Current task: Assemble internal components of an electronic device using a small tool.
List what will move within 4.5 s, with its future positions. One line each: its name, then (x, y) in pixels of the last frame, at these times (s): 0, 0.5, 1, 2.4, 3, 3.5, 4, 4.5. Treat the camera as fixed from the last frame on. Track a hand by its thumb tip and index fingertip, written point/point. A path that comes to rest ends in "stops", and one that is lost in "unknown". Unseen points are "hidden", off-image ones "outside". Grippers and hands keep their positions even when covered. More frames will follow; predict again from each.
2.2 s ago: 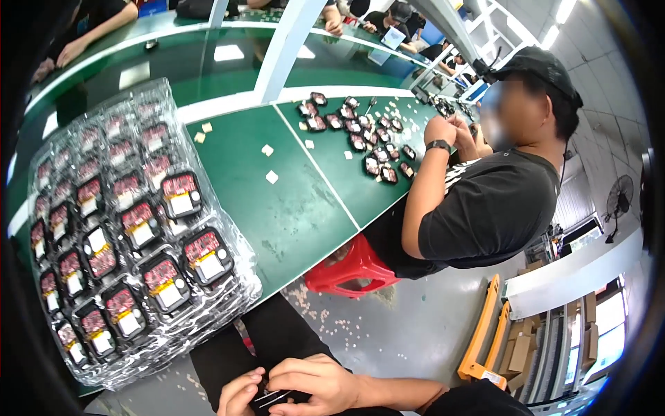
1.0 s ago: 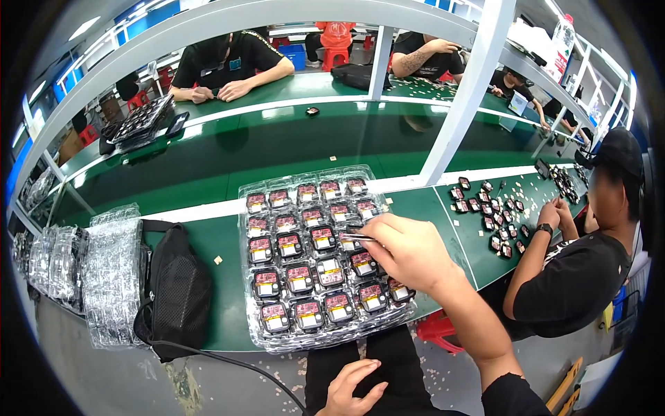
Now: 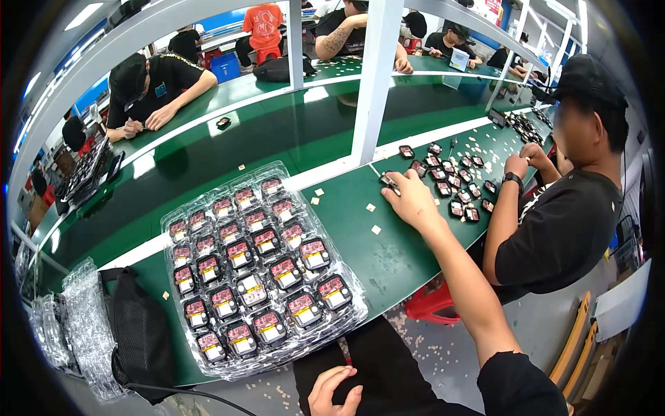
metal tweezers: (389, 183) (397, 252) (400, 360) (367, 356) stops
black watch case with red circuit board: hidden (388, 216) (359, 366) stops
left hand: (358, 386)/(348, 370) (366, 376)/(359, 361) (373, 374)/(348, 361) (354, 380)/(334, 347) (354, 375)/(339, 346) (354, 375)/(341, 346) (357, 375)/(342, 347) (363, 374)/(343, 345)
right hand: (387, 192)/(392, 177) (389, 232)/(393, 212) (366, 385)/(369, 362) (377, 357)/(375, 349) stops

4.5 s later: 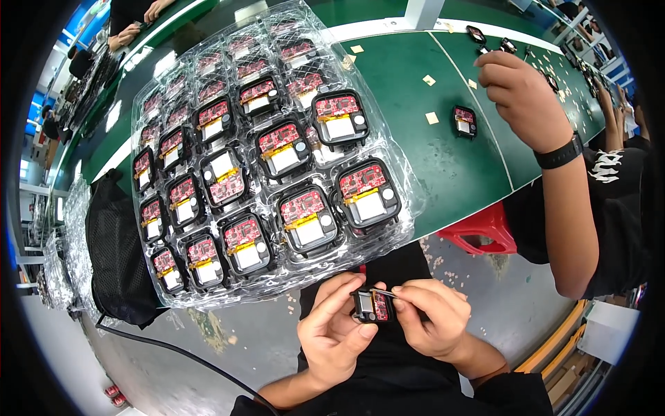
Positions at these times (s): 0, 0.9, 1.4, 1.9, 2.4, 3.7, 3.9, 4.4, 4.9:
metal tweezers: (389, 293) (385, 297) (415, 358) (334, 59) (450, 48) hidden hidden hidden (376, 304)
black watch case with red circuit board: (371, 306) (371, 308) (394, 330) (299, 75) (311, 72) stops
black watch case with red circuit board: (464, 121) (464, 121) (464, 121) (464, 121) (464, 121) (411, 286) (402, 305) (358, 314) (344, 313)
left hand: (378, 326)/(359, 276) (378, 326)/(356, 280) (398, 339)/(382, 329) (397, 351)/(381, 341) (381, 337)/(370, 322) (381, 310)/(398, 305) (374, 295)/(387, 286) (343, 316)/(369, 290) (344, 333)/(340, 280)
right hand: (396, 298)/(399, 290) (398, 303)/(397, 293) (378, 345)/(392, 314) (325, 70)/(321, 57) (426, 46)/(426, 44) (391, 312)/(384, 311) (393, 307)/(395, 295) (370, 310)/(369, 296) (388, 309)/(384, 290)

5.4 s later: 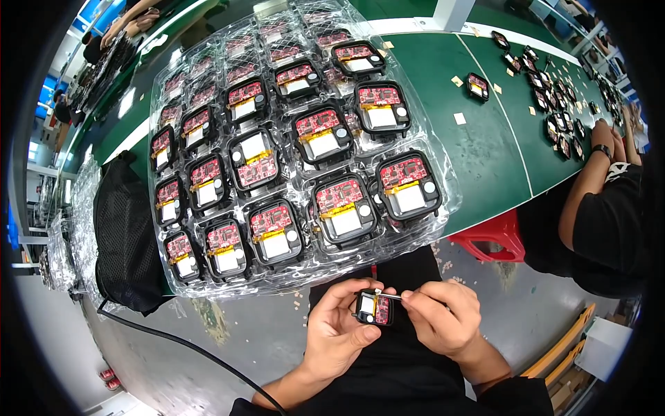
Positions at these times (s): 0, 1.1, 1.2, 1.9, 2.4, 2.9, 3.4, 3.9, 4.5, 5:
metal tweezers: (393, 296) (395, 298) (394, 297) (399, 297) (397, 295) (397, 293) (393, 297) (390, 297) (438, 388) (345, 27)
black watch case with red circuit board: (375, 308) (377, 310) (375, 310) (370, 306) (371, 305) (371, 305) (370, 307) (375, 308) (383, 338) (332, 36)
black watch case with red circuit board: (477, 86) (477, 86) (477, 86) (477, 86) (477, 86) (477, 86) (477, 86) (477, 86) (477, 86) (475, 103)
left hand: (375, 333)/(363, 279) (383, 338)/(367, 283) (383, 337)/(368, 284) (373, 326)/(362, 278) (378, 326)/(366, 280) (381, 325)/(368, 279) (378, 327)/(366, 280) (389, 332)/(369, 281) (399, 342)/(368, 351) (397, 361)/(364, 341)
right hand: (406, 299)/(408, 294) (406, 302)/(409, 292) (407, 301)/(408, 292) (407, 298)/(410, 291) (407, 298)/(409, 290) (407, 298)/(410, 288) (404, 300)/(406, 293) (402, 300)/(404, 293) (392, 347)/(404, 332) (368, 31)/(346, 24)

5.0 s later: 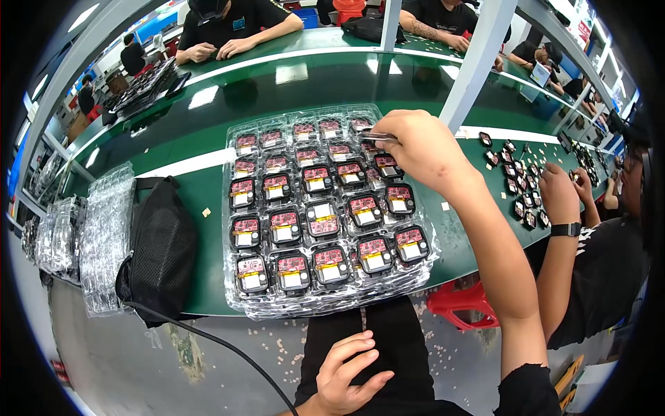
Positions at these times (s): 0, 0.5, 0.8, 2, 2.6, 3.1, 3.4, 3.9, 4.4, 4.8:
metal tweezers: (378, 136) (442, 166) (447, 220) (413, 329) (388, 328) (390, 330) (390, 329) (387, 330) (404, 360) (383, 380)
black watch case with red circuit board: (456, 194) (453, 205) (451, 213) (379, 341) (374, 337) (375, 338) (373, 338) (373, 340) (388, 358) (361, 352)
left hand: (396, 372)/(374, 350) (389, 373)/(373, 346) (390, 368)/(376, 341) (372, 355)/(378, 318) (384, 352)/(369, 315) (388, 354)/(372, 318) (386, 352)/(370, 320) (388, 353)/(372, 320) (391, 355)/(383, 335) (371, 354)/(352, 354)
right hand: (393, 142)/(379, 134) (456, 178)/(457, 173) (446, 221)/(455, 211) (404, 337)/(412, 309) (405, 338)/(404, 326) (399, 337)/(402, 328) (401, 334)/(403, 327) (400, 337)/(400, 327) (383, 372)/(395, 346) (364, 366)/(372, 351)

